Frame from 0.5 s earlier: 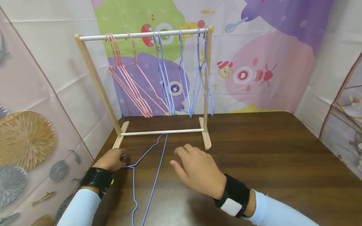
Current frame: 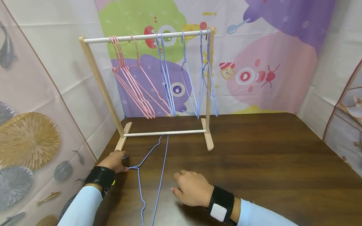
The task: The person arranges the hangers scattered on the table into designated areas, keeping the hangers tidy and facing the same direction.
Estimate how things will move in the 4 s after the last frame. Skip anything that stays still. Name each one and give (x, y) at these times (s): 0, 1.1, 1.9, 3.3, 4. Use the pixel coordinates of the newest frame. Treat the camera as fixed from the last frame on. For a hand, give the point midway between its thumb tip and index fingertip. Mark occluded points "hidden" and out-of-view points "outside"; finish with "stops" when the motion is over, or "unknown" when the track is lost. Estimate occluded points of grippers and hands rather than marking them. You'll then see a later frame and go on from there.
blue wire hanger: (150, 173) (178, 177) (192, 171) (202, 149) (213, 145)
left hand: (129, 160) (149, 175) (163, 163) (172, 177) (171, 177)
right hand: (172, 184) (194, 210) (215, 209) (229, 188) (247, 189)

